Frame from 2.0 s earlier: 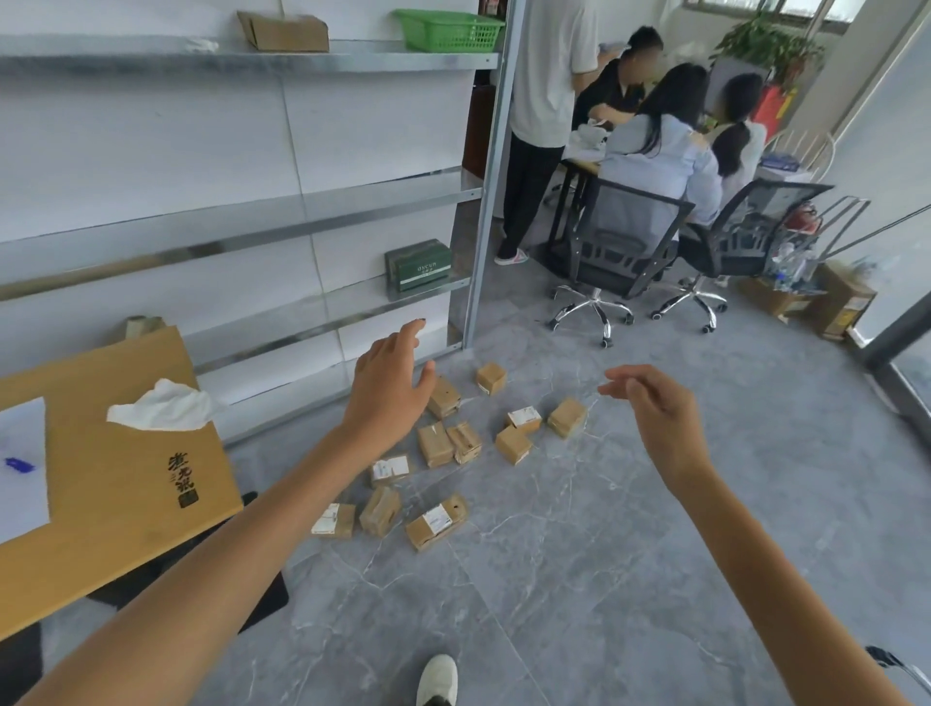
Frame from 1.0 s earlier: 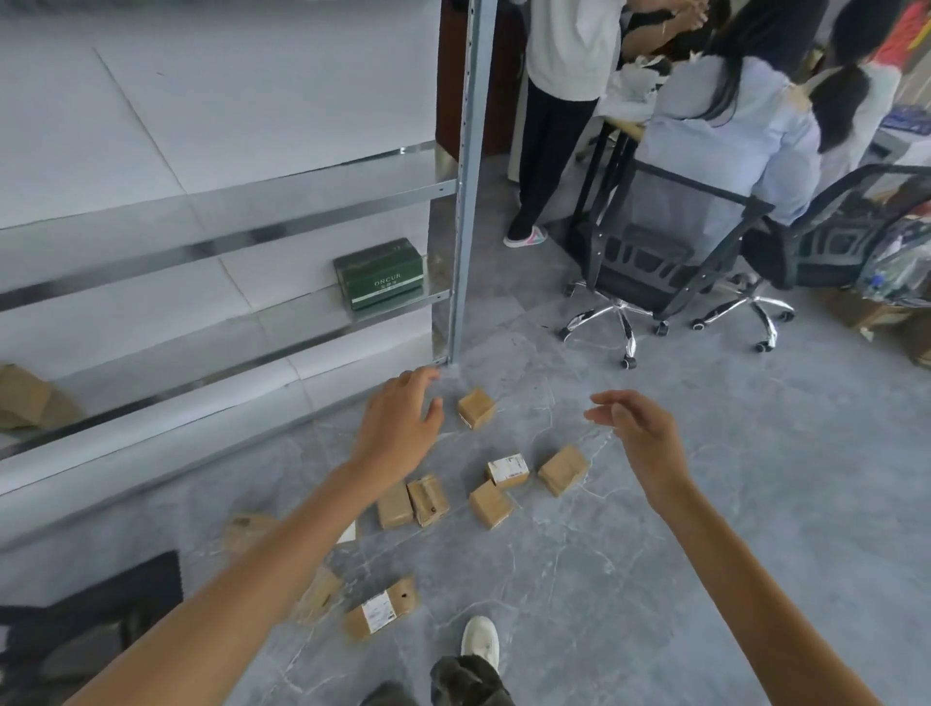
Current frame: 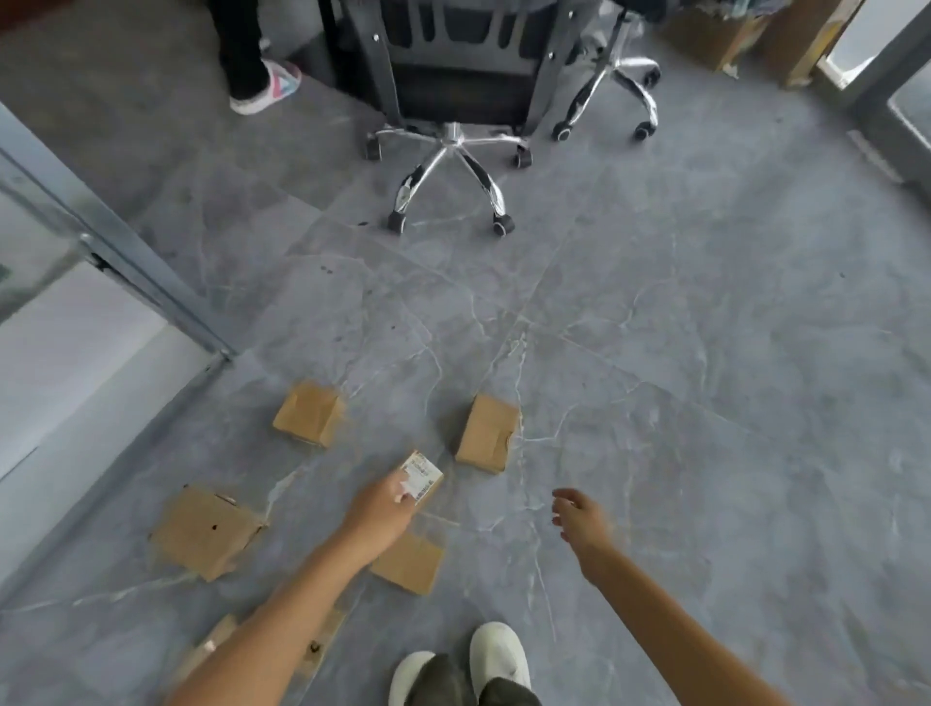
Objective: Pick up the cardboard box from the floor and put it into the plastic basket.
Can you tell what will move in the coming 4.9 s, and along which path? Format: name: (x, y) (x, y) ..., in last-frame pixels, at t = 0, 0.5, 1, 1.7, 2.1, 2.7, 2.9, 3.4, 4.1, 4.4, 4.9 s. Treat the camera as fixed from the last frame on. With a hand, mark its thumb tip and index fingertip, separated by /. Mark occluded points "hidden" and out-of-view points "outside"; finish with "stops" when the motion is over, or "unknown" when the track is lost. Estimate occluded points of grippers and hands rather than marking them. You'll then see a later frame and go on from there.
cardboard box with white shipping label: (489, 434) (490, 442) (549, 354) hidden hidden hidden hidden hidden hidden hidden hidden
left hand: (406, 493)/(407, 474) (464, 477)/(464, 456) (500, 411)/(475, 338) unknown
right hand: (558, 508)/(551, 498) (500, 472)/(501, 458) (630, 385)/(618, 343) unknown

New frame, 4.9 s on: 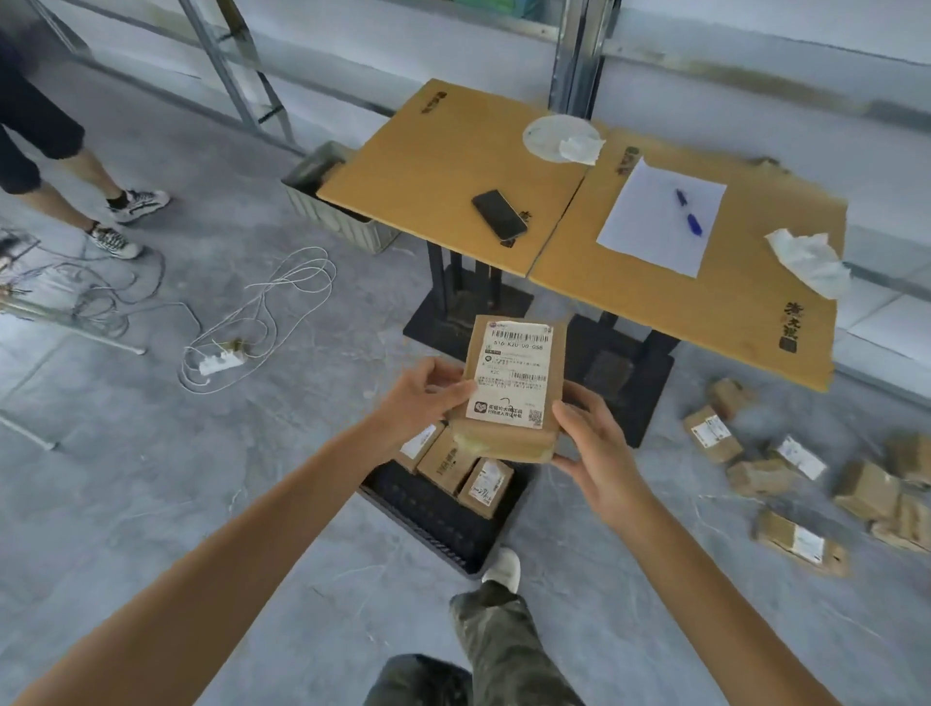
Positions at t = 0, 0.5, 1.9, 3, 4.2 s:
cardboard box with white shipping label: (509, 387) (441, 342) (398, 478) (359, 396) hidden
left hand: (475, 383)/(466, 379) (421, 325)/(414, 307) (380, 467)/(384, 458) (413, 327)/(408, 334) outside
right hand: (551, 401)/(555, 383) (463, 360)/(483, 347) (407, 478)/(422, 475) (453, 381)/(455, 374) outside

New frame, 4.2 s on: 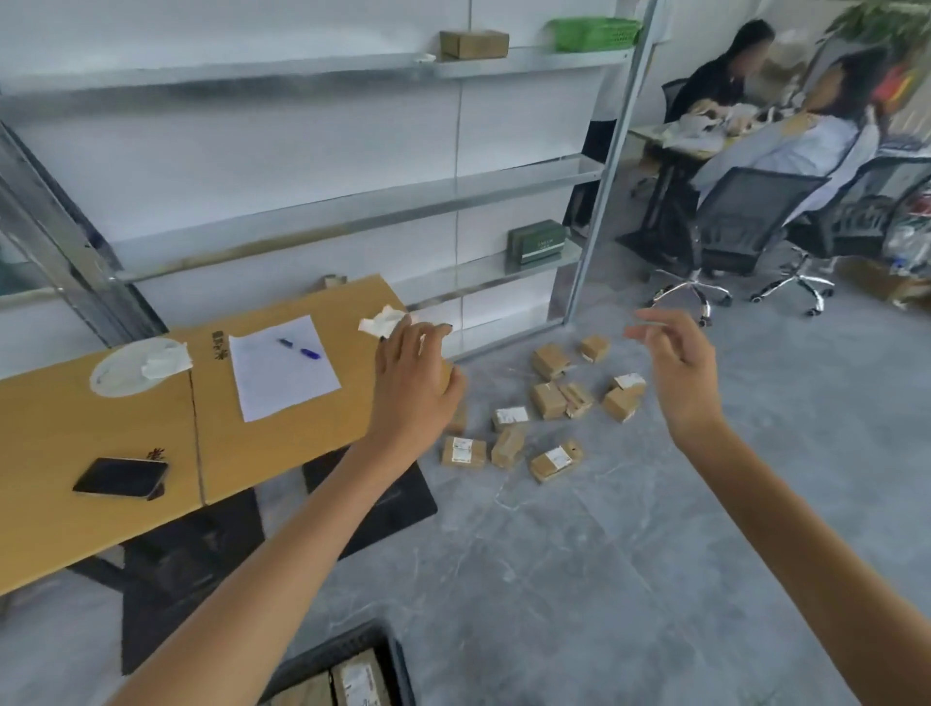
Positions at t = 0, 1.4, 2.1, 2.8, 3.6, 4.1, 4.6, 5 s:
plain cardboard box with small hole: (548, 400) (548, 400) (548, 400) (549, 394) (607, 165) (590, 97) (575, 99) (592, 123)
left hand: (453, 365)/(445, 328) (553, 248)/(541, 255) (533, 339)/(535, 341) (552, 396)/(541, 401) (614, 144)/(613, 161) (587, 76)/(580, 103) (560, 87)/(554, 103) (585, 118)/(554, 126)
right hand: (653, 335)/(634, 319) (656, 253)/(649, 260) (618, 335)/(613, 340) (551, 396)/(560, 395) (630, 166)/(623, 172) (614, 87)/(610, 80) (598, 92)/(592, 87) (623, 102)/(607, 108)

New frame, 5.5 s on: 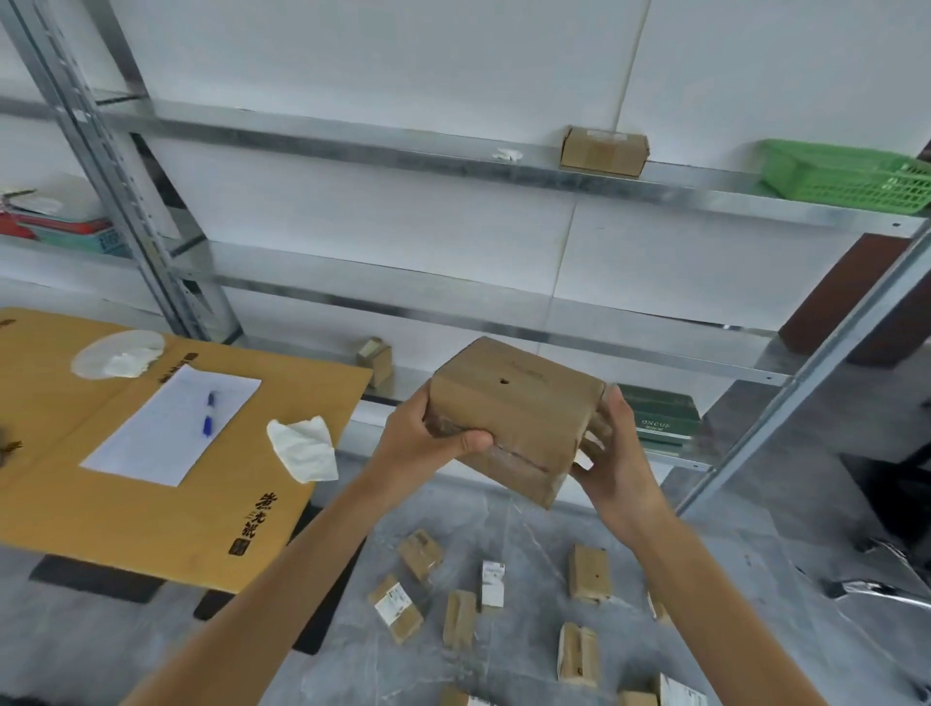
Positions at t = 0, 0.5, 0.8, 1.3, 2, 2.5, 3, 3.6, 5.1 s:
plain cardboard box with small hole: (515, 418) (314, 499) (217, 596) outside outside outside outside outside outside
left hand: (492, 441)/(469, 388) (230, 523)/(255, 483) (126, 603)/(126, 594) outside unknown
right hand: (599, 384)/(561, 391) (386, 476)/(405, 441) (302, 583)/(319, 519) outside outside outside outside outside outside

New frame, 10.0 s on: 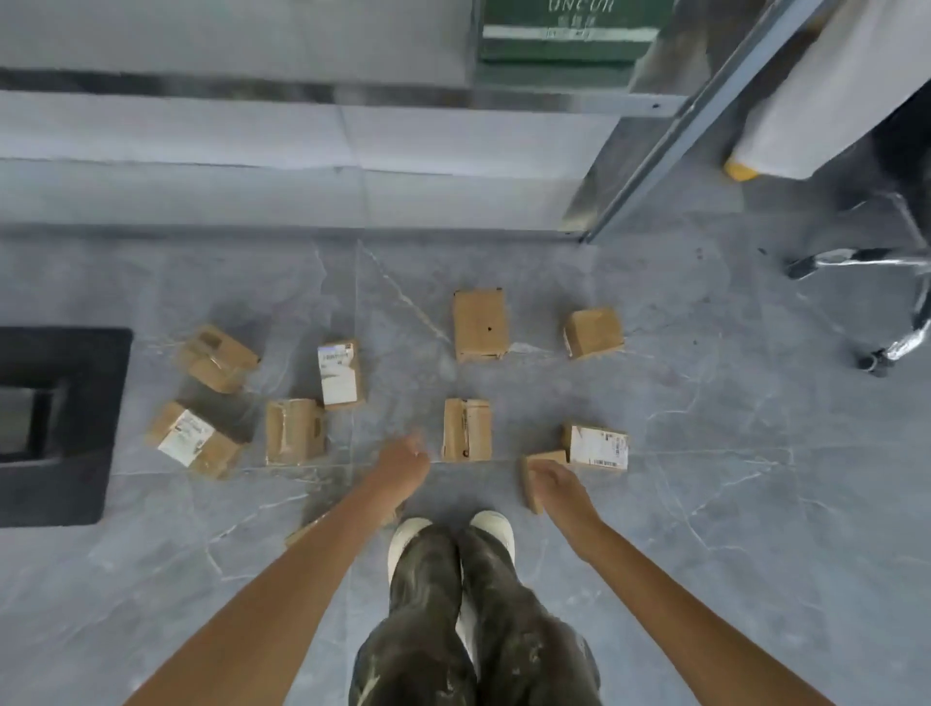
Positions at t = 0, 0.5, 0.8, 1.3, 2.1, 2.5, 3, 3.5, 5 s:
creased taped cardboard box with label: (467, 429) (472, 425) (502, 359) hidden hidden hidden hidden hidden hidden
left hand: (417, 449)/(418, 430) (459, 456)/(462, 437) (472, 408)/(483, 365) unknown
right hand: (540, 469)/(526, 471) (482, 439)/(489, 429) (490, 383)/(537, 362) unknown

